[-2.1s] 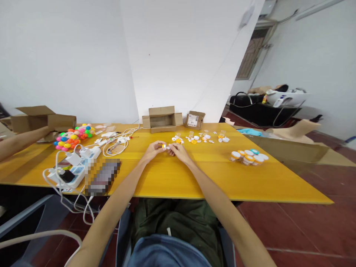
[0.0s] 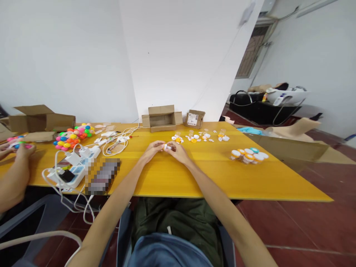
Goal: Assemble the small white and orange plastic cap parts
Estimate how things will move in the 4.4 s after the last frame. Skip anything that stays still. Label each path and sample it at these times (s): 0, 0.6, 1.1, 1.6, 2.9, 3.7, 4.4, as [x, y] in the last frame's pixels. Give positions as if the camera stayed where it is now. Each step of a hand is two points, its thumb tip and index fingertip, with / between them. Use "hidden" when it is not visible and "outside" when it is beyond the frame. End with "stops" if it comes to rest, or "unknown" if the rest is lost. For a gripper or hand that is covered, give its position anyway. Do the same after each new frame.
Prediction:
small clear cup with white and orange lid: [167, 148] [167, 147] [167, 147] [167, 147] [167, 147] [167, 148] [183, 151]
right hand: [163, 150]/[164, 147] [163, 150]/[164, 148] [164, 150]/[163, 147] [164, 149]/[163, 147] [165, 150]/[163, 147] [164, 151]/[163, 148] [179, 154]/[178, 150]

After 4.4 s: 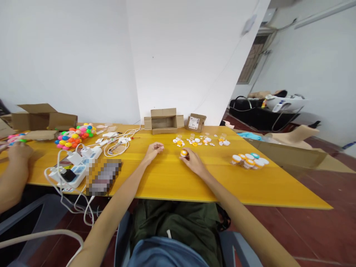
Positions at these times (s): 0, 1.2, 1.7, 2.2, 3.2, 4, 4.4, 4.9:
small clear cup with white and orange lid: [184, 154] [219, 156] stops
orange plastic cap: [179, 143] hidden hidden hidden hidden [164, 153] stops
small clear plastic cup: [179, 136] hidden hidden hidden hidden hidden [161, 149] [160, 148]
left hand: [165, 148]/[162, 147] [165, 149]/[163, 149] [165, 149]/[163, 149] [164, 147]/[163, 148] [163, 144]/[162, 143] [163, 154]/[163, 145] [163, 154]/[163, 145] [156, 152]/[158, 148]
right hand: [180, 157]/[179, 152] [175, 140]/[177, 134] [171, 142]/[173, 136] [168, 140]/[171, 135] [154, 157]/[155, 145] [163, 157]/[161, 154] [167, 156]/[163, 151] [167, 155]/[164, 155]

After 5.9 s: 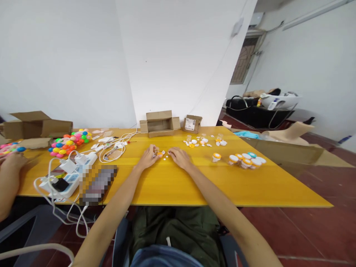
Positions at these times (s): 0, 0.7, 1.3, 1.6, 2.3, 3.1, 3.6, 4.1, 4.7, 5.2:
left hand: [160, 156]/[156, 151] [160, 155]/[154, 144] [159, 156]/[153, 146] [150, 152]/[151, 149] [147, 154]/[152, 153] [152, 152]/[153, 154] [152, 153]/[153, 153] [153, 149]/[155, 150] [159, 160]/[160, 162] [155, 149]/[157, 151]
right hand: [169, 154]/[166, 155] [169, 155]/[163, 154] [167, 155]/[163, 155] [161, 160]/[158, 155] [165, 154]/[162, 153] [167, 154]/[163, 154] [167, 155]/[163, 155] [168, 154]/[164, 154] [166, 157]/[163, 154] [158, 161]/[158, 149]

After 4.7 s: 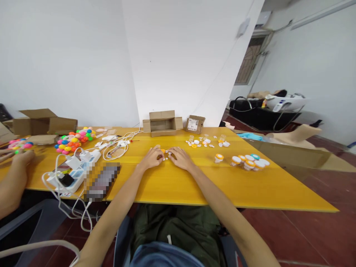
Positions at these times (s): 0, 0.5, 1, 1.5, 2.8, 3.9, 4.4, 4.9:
white plastic disc: [155, 155] [155, 155] [155, 155] hidden hidden [157, 151] [160, 149] [160, 149]
left hand: [161, 159]/[163, 161] [157, 149]/[160, 150] [152, 143]/[153, 146] [158, 149]/[159, 151] [161, 156]/[163, 158] [156, 154]/[158, 151] [157, 155]/[161, 151] [154, 155]/[161, 148]
right hand: [168, 157]/[165, 153] [160, 161]/[161, 148] [152, 157]/[151, 147] [157, 151]/[153, 146] [166, 153]/[164, 153] [173, 153]/[169, 154] [174, 155]/[169, 152] [171, 160]/[163, 158]

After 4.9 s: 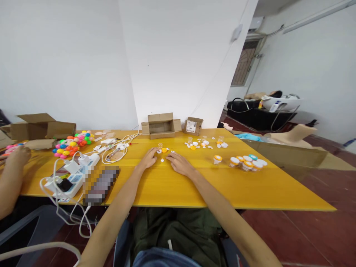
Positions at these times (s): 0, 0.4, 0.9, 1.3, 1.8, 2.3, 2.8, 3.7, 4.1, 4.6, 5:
white plastic disc: [159, 151] [159, 151] [160, 152] [160, 154] [160, 154] [160, 154] [160, 154] [161, 153] [162, 156] stops
left hand: [154, 158]/[161, 151] [149, 155]/[155, 149] [155, 157]/[160, 153] [153, 157]/[160, 153] [148, 157]/[153, 154] [155, 155]/[159, 152] [158, 157]/[162, 157] [163, 153]/[163, 152] [163, 157]/[165, 155] [162, 161]/[165, 160] [163, 160]/[165, 159]
right hand: [171, 162]/[163, 160] [171, 160]/[164, 158] [171, 156]/[166, 152] [165, 154]/[164, 152] [169, 153]/[168, 151] [170, 157]/[166, 155] [166, 159]/[162, 159] [169, 158]/[165, 158] stops

